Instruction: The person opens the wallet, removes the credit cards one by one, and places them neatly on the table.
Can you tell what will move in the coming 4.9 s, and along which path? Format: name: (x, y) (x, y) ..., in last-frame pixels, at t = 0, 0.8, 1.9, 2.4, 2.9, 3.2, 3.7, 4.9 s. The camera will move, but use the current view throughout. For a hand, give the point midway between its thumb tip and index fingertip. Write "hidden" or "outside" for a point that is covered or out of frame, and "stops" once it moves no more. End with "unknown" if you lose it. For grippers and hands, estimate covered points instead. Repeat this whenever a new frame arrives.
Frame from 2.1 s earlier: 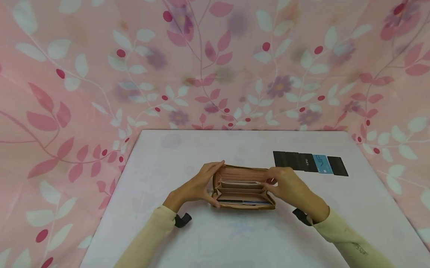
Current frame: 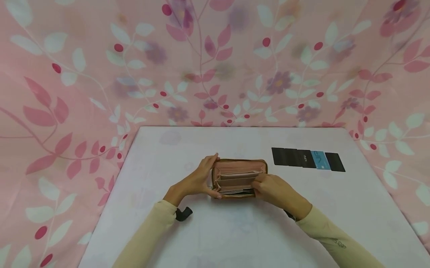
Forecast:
dark blue card: hidden (252, 188) (284, 174) stops
right hand: (257, 191) (257, 189) (289, 173) (287, 177) (276, 169) (245, 185) (232, 196) (230, 196)

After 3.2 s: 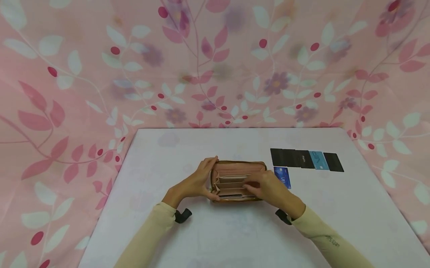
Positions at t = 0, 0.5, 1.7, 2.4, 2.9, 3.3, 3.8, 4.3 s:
black VIP card: hidden hidden hidden hidden hidden hidden (225, 196) (243, 177)
right hand: (243, 186) (230, 198) (229, 197) (225, 199) (228, 197) (231, 195) (230, 196) (250, 176)

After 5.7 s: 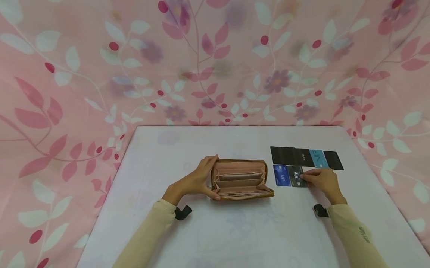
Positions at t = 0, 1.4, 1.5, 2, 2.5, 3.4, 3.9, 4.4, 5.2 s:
white card with black stripe: hidden hidden hidden (243, 192) (251, 188) (311, 179) stops
right hand: (302, 177) (252, 198) (253, 197) (256, 192) (262, 189) (319, 174) (319, 173) (315, 179) (251, 189)

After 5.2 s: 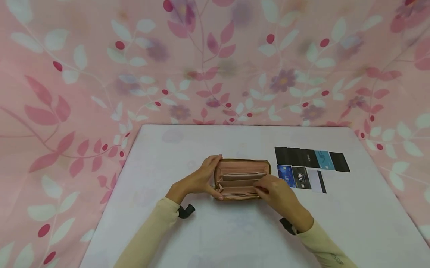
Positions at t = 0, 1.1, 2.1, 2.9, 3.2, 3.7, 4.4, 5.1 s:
black VIP card: hidden hidden hidden hidden hidden (236, 196) (241, 193) (319, 166)
right hand: (254, 189) (247, 196) (246, 195) (248, 194) (249, 195) (246, 192) (250, 191) (328, 166)

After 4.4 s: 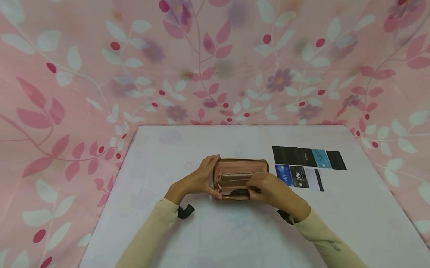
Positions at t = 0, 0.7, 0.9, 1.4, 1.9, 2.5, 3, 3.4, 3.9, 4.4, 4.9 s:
black VIP card: (241, 194) (317, 165) (329, 174) (330, 180) (327, 181) (331, 182) stops
right hand: (249, 191) (325, 165) (338, 174) (339, 183) (325, 177) (250, 176) (234, 196) (236, 195) (234, 195) (231, 199) (226, 195)

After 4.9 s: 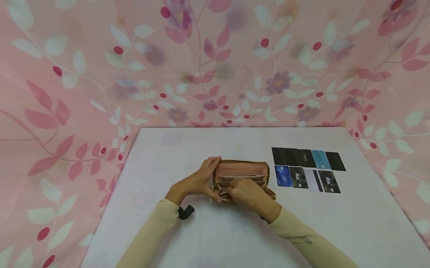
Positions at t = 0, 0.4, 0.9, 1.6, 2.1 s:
plain black card: hidden (234, 190) (296, 164) (345, 181) (345, 182)
right hand: (226, 195) (243, 189) (303, 165) (355, 182) (353, 183)

